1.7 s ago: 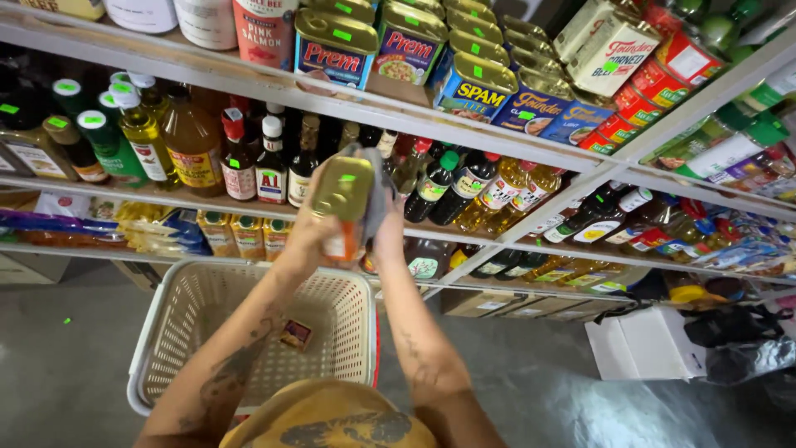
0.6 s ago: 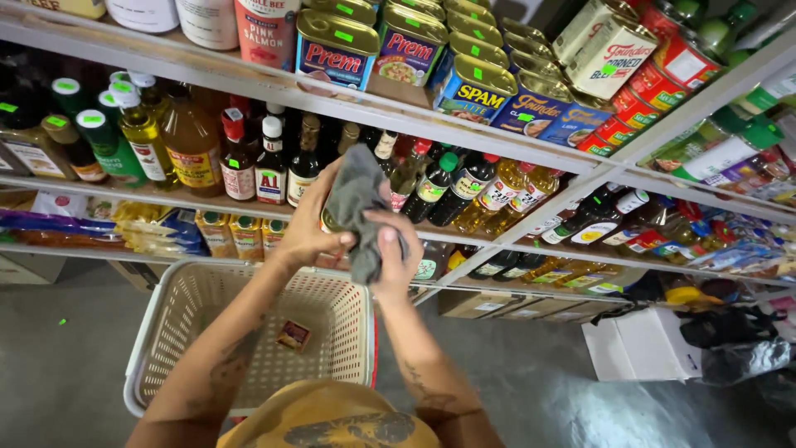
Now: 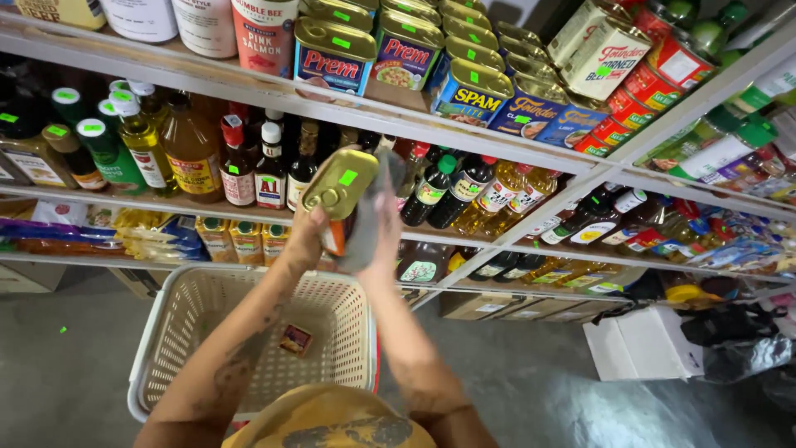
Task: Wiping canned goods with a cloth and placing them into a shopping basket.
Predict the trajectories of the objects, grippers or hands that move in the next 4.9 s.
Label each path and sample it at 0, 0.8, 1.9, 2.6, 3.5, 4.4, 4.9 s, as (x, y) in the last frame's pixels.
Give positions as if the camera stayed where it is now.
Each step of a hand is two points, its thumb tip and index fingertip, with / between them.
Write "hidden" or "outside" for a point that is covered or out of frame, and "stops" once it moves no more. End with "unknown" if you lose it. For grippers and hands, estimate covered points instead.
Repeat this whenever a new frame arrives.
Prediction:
grey cloth: (371, 218) (358, 237) (364, 223) (332, 226) (385, 230) (442, 175) (428, 133)
orange and navy Prem can: (338, 197) (345, 187) (313, 214) (357, 191) (387, 178) (453, 107) (430, 90)
left hand: (331, 211)/(339, 160) (355, 211)/(329, 141) (259, 187)/(285, 157) (332, 191)/(331, 140) (359, 169)/(357, 119) (433, 148)/(413, 81) (427, 138)/(398, 65)
right hand: (376, 200)/(378, 176) (374, 204)/(372, 192) (400, 166)/(396, 161) (328, 231)/(350, 187) (404, 212)/(411, 172) (436, 133)/(501, 94) (417, 117)/(467, 91)

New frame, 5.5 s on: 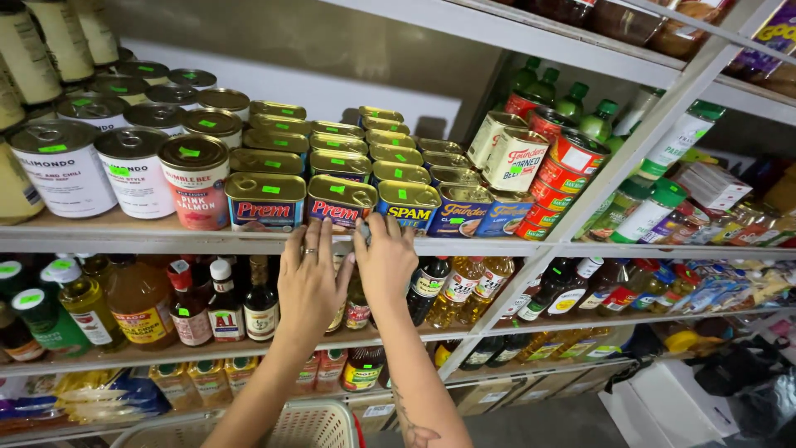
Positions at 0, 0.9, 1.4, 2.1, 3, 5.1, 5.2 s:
grey cloth: (363, 233) hidden hidden hidden (373, 293) outside outside
left hand: (354, 255)/(328, 221) (340, 247)/(320, 212) (336, 238)/(319, 211) (335, 227)/(320, 201) (336, 226)/(329, 193) outside outside
right hand: (356, 227)/(369, 226) (349, 234)/(358, 211) (346, 232)/(356, 218) (346, 229)/(352, 211) (354, 233)/(365, 190) (299, 428)/(310, 429) (305, 428)/(315, 433)

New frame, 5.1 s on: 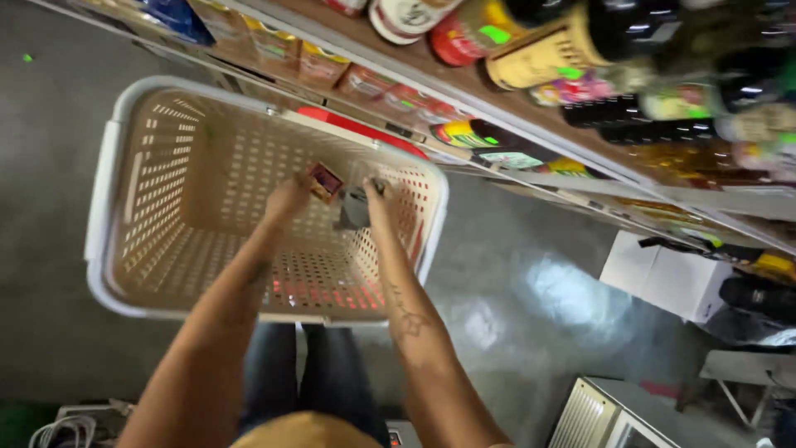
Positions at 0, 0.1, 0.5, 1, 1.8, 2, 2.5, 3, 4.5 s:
grey cloth: (354, 209) (346, 203) (324, 204) (343, 228) hidden hidden hidden hidden outside
orange and navy Prem can: (323, 182) (323, 182) (331, 184) (327, 204) (691, 382) hidden (719, 63) outside (745, 117)
left hand: (308, 182)/(305, 186) (300, 186)/(298, 188) (313, 177)/(317, 172) (334, 226)/(320, 204) unknown
right hand: (362, 178)/(370, 181) (364, 175)/(370, 182) (332, 175)/(322, 173) (333, 217)/(357, 210) unknown

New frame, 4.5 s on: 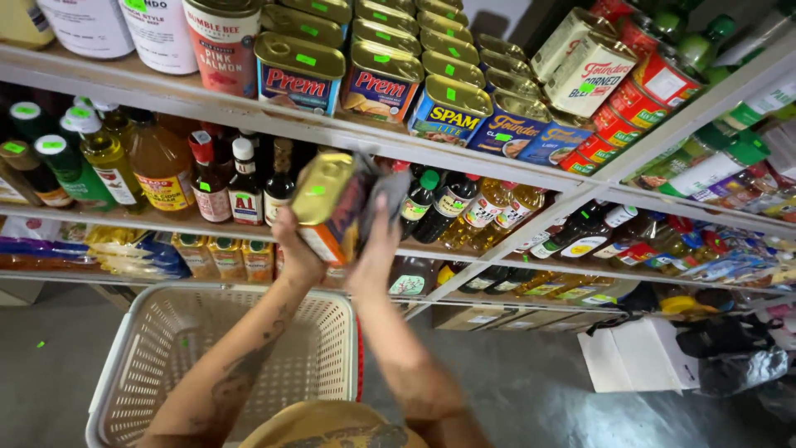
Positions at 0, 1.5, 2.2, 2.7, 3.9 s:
grey cloth: (386, 199) (443, 202) (364, 199) (385, 202) (396, 214)
orange and navy Prem can: (328, 207) (354, 185) (330, 191) (340, 197) (365, 187)
left hand: (277, 200)/(319, 181) (372, 218)/(341, 167) (341, 207)/(317, 186) (306, 167)/(306, 161) (350, 192)/(323, 140)
right hand: (376, 186)/(376, 181) (417, 204)/(451, 194) (329, 223)/(339, 175) (371, 203)/(387, 188) (369, 218)/(399, 200)

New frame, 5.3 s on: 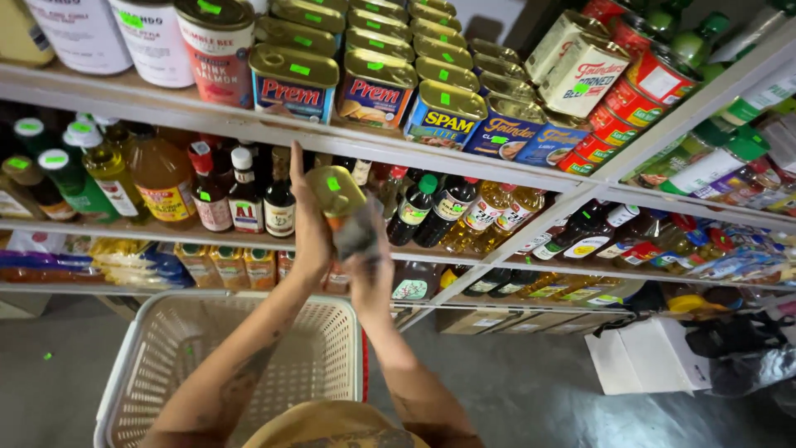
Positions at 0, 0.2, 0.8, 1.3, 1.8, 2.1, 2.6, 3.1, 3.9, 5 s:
grey cloth: (357, 236) (400, 216) (388, 208) (382, 209) (354, 231) (399, 233) (424, 220) (431, 128) (400, 126) (393, 152)
orange and navy Prem can: (336, 199) (356, 206) (348, 216) (352, 214) (339, 194) (346, 200) (379, 195) (399, 92) (377, 94) (391, 100)
left hand: (315, 181)/(295, 144) (350, 204)/(309, 157) (367, 239)/(346, 193) (353, 233)/(343, 193) (329, 186)/(321, 188) (307, 187)/(320, 183) (389, 237)/(367, 165) (367, 102)/(358, 69) (369, 105)/(358, 84) (399, 120)/(390, 48)
right hand: (333, 259)/(366, 220) (359, 233)/(380, 226) (375, 219)/(390, 208) (369, 230)/(374, 227) (320, 255)/(349, 211) (372, 222)/(377, 225) (389, 227)/(424, 169) (416, 136)/(447, 84) (397, 142)/(410, 97) (382, 159)/(395, 119)

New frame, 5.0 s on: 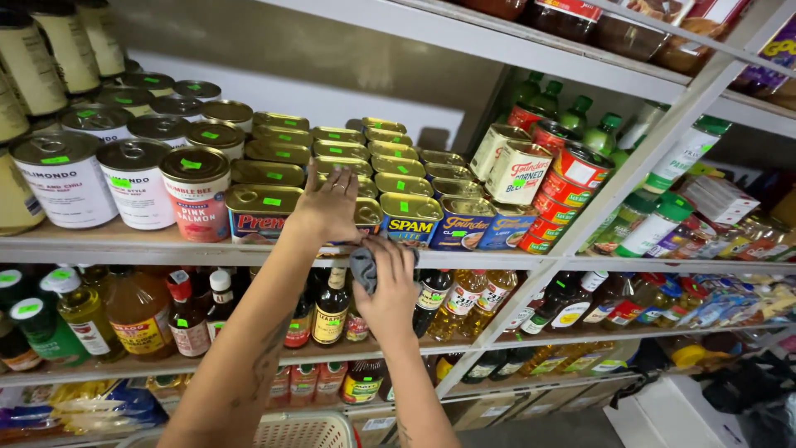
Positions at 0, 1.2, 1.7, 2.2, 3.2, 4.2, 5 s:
grey cloth: (363, 268) (361, 254) (363, 254) (366, 253) (314, 327) hidden hidden
orange and navy Prem can: (358, 219) (343, 222) (344, 218) (338, 215) stops
light blue Prem can: (261, 214) (261, 214) (261, 214) (261, 214) (256, 274) outside hidden
left hand: (367, 235)/(353, 178) (322, 238)/(311, 222) (336, 247)/(318, 229) (291, 249)/(272, 219) (269, 299)/(233, 270) outside (230, 200)/(233, 170)
right hand: (354, 275)/(361, 240) (358, 268)/(371, 216) (358, 267)/(372, 216) (360, 260)/(371, 214) (292, 315)/(316, 302) outside (274, 217)/(271, 191)

